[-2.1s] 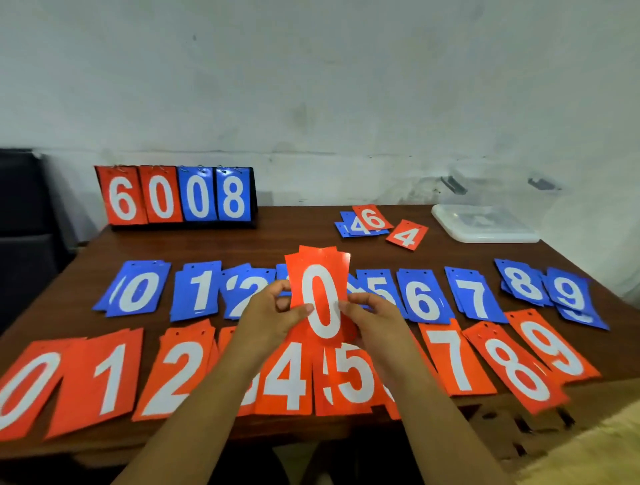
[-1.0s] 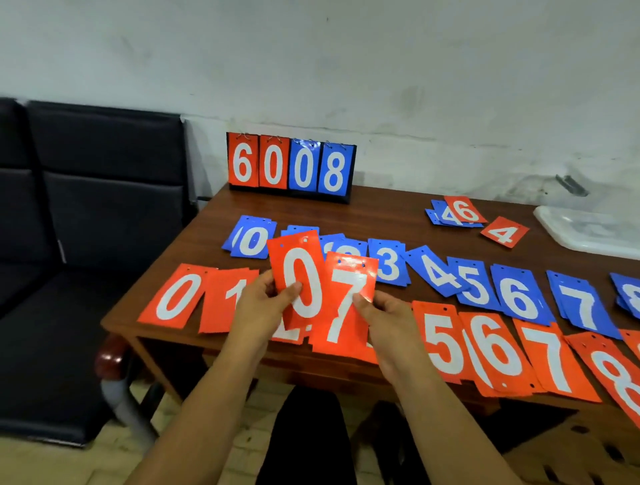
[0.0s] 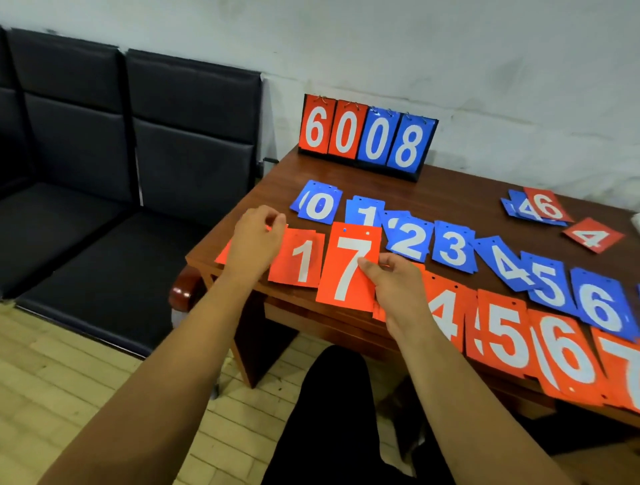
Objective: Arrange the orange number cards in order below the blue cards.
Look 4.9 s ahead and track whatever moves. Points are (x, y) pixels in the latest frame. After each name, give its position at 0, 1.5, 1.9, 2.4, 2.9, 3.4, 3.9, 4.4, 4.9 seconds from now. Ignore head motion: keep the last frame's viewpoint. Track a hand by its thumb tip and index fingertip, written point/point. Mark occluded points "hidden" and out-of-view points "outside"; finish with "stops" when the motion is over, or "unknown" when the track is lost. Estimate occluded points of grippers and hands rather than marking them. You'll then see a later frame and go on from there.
orange number 7 cards: (350, 267) (619, 382) (602, 380) (609, 389) stops
orange number 4 card: (593, 236) (593, 236) (593, 236) (593, 236) (601, 235) (598, 231) (535, 216) (489, 243) (456, 276)
blue number 5 card: (509, 208) (509, 208) (509, 208) (509, 208) (519, 209) (523, 205) (515, 245) (482, 274) (434, 275)
left hand: (282, 214)/(282, 219) (569, 382)/(570, 351) (573, 369)/(576, 336) (544, 240)/(537, 227) (517, 213)/(501, 205) (496, 189)/(498, 195) (499, 208)/(495, 209) (474, 222)/(477, 225) (456, 241)/(451, 237)
right hand: (361, 251)/(363, 254) outside outside (613, 258)/(625, 261) (578, 243)/(594, 240) (618, 231)/(617, 237) (581, 247)/(576, 234) (515, 275)/(515, 270) (504, 268)/(506, 270)

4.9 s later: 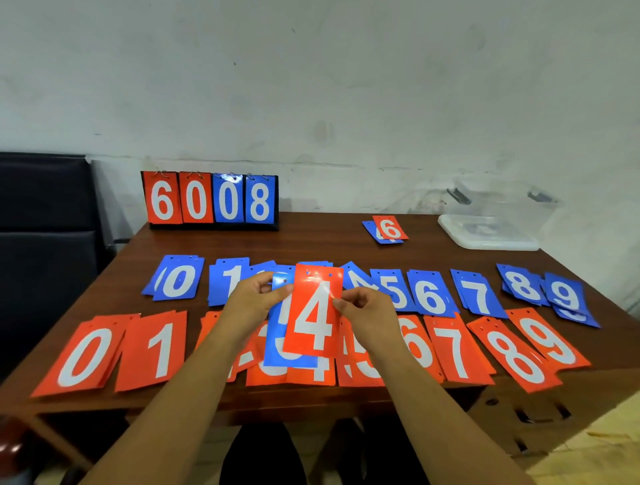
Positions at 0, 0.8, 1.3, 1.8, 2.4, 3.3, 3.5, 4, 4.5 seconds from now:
orange number 4 card: (314, 310) (303, 368) stops
blue number 5 card: (282, 322) (270, 321) (371, 289) (403, 285) (392, 291) stops
blue number 4 card: (376, 233) (376, 233) (376, 233) (376, 233) (376, 233) (376, 233) (378, 232) (373, 222) (358, 273)
orange number 6 card: (390, 228) (390, 228) (390, 228) (390, 228) (390, 228) (390, 228) (388, 225) (399, 211) (396, 233)
left hand: (293, 284)/(290, 281) (269, 284)/(259, 288) (339, 261)/(340, 268) (367, 297)/(362, 280) (346, 293)/(357, 281) (374, 228)/(357, 234) (375, 232)/(360, 230) (354, 226)/(351, 223) (339, 269)/(334, 264)
right hand: (336, 295)/(338, 296) (321, 311)/(325, 311) (388, 276)/(388, 281) (417, 271)/(419, 275) (409, 285)/(411, 287) (398, 231)/(406, 233) (388, 235)/(406, 231) (404, 223)/(402, 226) (402, 246)/(405, 248)

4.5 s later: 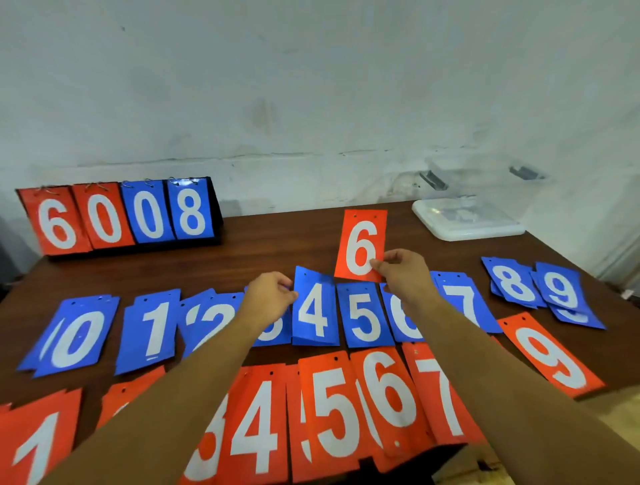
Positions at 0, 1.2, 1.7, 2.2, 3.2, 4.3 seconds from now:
blue number 4 card: (315, 307) (310, 337) stops
orange number 6 card: (361, 245) (390, 365) (404, 392) (386, 404) (336, 354) (306, 349)
left hand: (296, 292)/(290, 285) (346, 398)/(340, 351) (329, 420)/(334, 373) (332, 419)/(334, 373) (323, 350)/(313, 334) (294, 343)/(286, 335)
right hand: (371, 258)/(375, 259) (408, 346)/(409, 349) (426, 373)/(431, 378) (403, 386)/(412, 385) (393, 381)/(398, 367) (396, 444)/(384, 423)

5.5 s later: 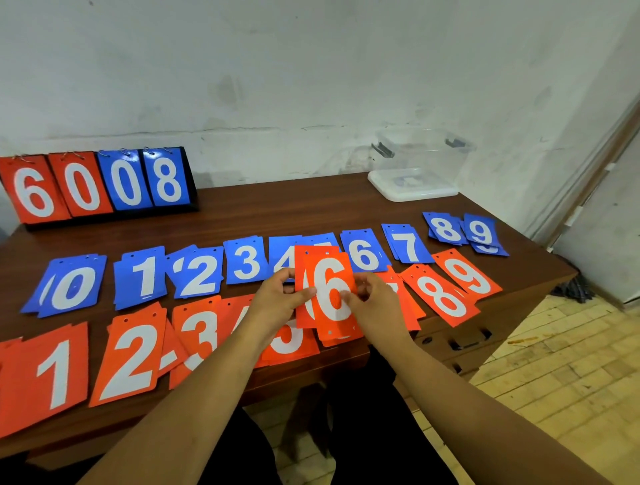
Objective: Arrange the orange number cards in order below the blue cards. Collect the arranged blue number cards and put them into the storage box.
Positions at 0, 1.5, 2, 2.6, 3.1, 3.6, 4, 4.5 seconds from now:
orange number 6 card: (331, 288) (355, 290) (338, 314) (345, 318) stops
blue number 0 cards: (70, 285) (70, 285) (70, 285) (70, 285) (70, 285) (68, 272) (70, 278) (50, 279)
left hand: (315, 283)/(306, 271) (308, 314)/(308, 298) (310, 315)/(309, 299) (188, 264)/(189, 260) (66, 254)/(72, 251) (38, 267)/(36, 267) (48, 280)/(37, 283) (37, 272)/(37, 275)
right hand: (341, 285)/(353, 272) (374, 279)/(376, 275) (347, 300)/(359, 295) (270, 243)/(280, 240) (139, 231)/(149, 230) (100, 249)/(107, 248) (67, 276)/(81, 269) (90, 260)/(99, 256)

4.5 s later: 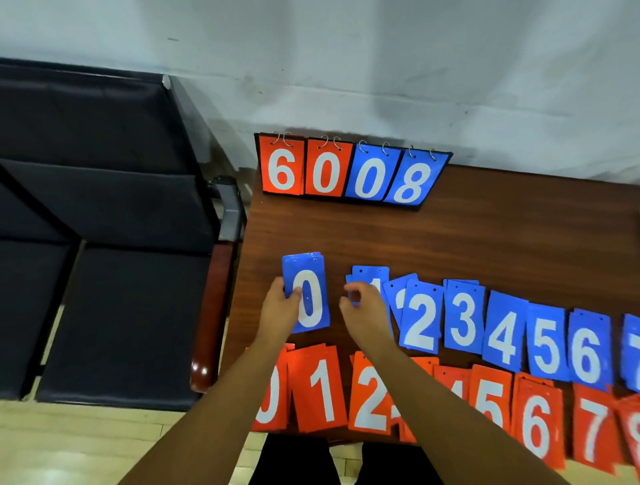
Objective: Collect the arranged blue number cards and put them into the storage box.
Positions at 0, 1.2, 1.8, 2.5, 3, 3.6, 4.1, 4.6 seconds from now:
blue number 0 cards: (306, 292) (285, 304) (325, 305) hidden hidden hidden hidden hidden
blue number 1 cards: (371, 290) (342, 307) (364, 308) (348, 306) (338, 302) (339, 297) hidden hidden
blue number 2 cards: (418, 314) (418, 314) (418, 314) (413, 309) (389, 303) (387, 290) (406, 311) (402, 308)
left hand: (298, 286)/(296, 285) (277, 294)/(273, 292) (327, 301)/(320, 286) (340, 302)/(333, 295) (330, 299)/(323, 294) (332, 292)/(326, 290) (411, 302)/(409, 296) (400, 302)/(393, 298)
right hand: (344, 297)/(346, 285) (350, 316)/(368, 293) (370, 305)/(375, 305) (391, 326)/(396, 305) (395, 318)/(427, 289) (401, 292)/(405, 283) (418, 309)/(428, 299) (437, 341)/(443, 317)

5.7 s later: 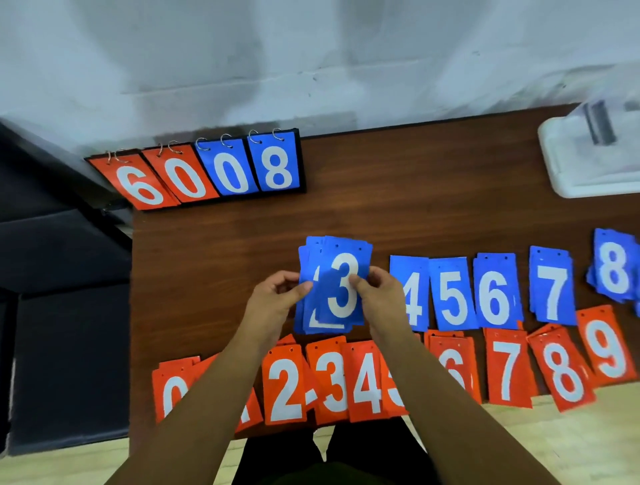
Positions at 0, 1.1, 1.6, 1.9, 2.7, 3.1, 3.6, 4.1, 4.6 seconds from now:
blue number 5 card: (453, 294) (453, 294) (453, 294) (453, 294) (437, 276) (427, 296) (427, 278) (445, 277) (483, 269)
blue number 4 card: (411, 292) (388, 282) (392, 268) (410, 284) (375, 286) hidden hidden hidden hidden
blue number 6 cards: (498, 291) (498, 291) (498, 291) (498, 291) (498, 291) (498, 291) (499, 290) (487, 288) (507, 277)
left hand: (311, 283)/(306, 279) (325, 280)/(315, 279) (344, 285)/(336, 284) (403, 286)/(394, 280) (362, 283)/(354, 281) (416, 294)/(405, 283) (412, 277)/(401, 269) (434, 277)/(419, 273) (482, 271)/(469, 265)
right hand: (353, 271)/(354, 268) (395, 294)/(421, 273) (409, 271)/(406, 270) (411, 291)/(416, 276) (446, 269)/(448, 268) (433, 288)/(438, 283) (498, 291)/(530, 286) (492, 292)/(521, 277) (526, 265)/(527, 263)

